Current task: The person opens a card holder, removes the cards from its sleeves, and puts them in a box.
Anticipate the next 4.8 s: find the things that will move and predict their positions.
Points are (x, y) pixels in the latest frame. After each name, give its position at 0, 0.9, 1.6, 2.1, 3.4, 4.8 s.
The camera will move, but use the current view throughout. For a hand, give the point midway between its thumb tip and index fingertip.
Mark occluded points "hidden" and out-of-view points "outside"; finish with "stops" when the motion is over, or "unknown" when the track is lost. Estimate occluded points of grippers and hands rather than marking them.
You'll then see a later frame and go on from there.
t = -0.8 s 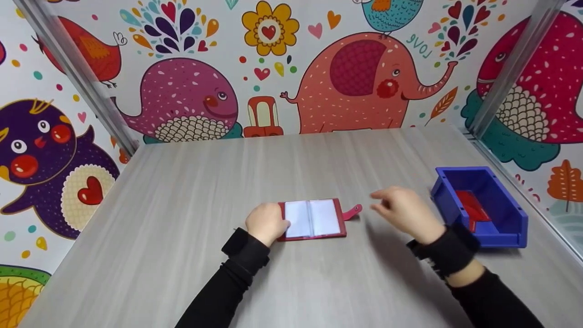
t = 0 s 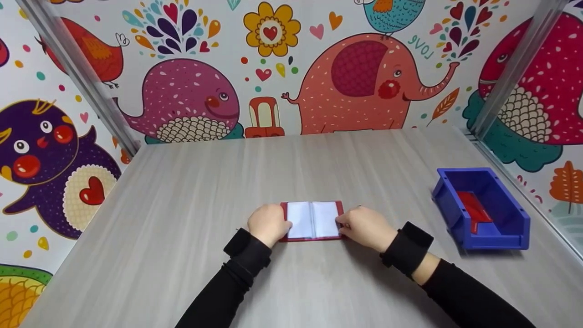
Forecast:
right hand: (341, 232) (335, 236) (328, 240) (321, 238) (318, 236) (321, 229)

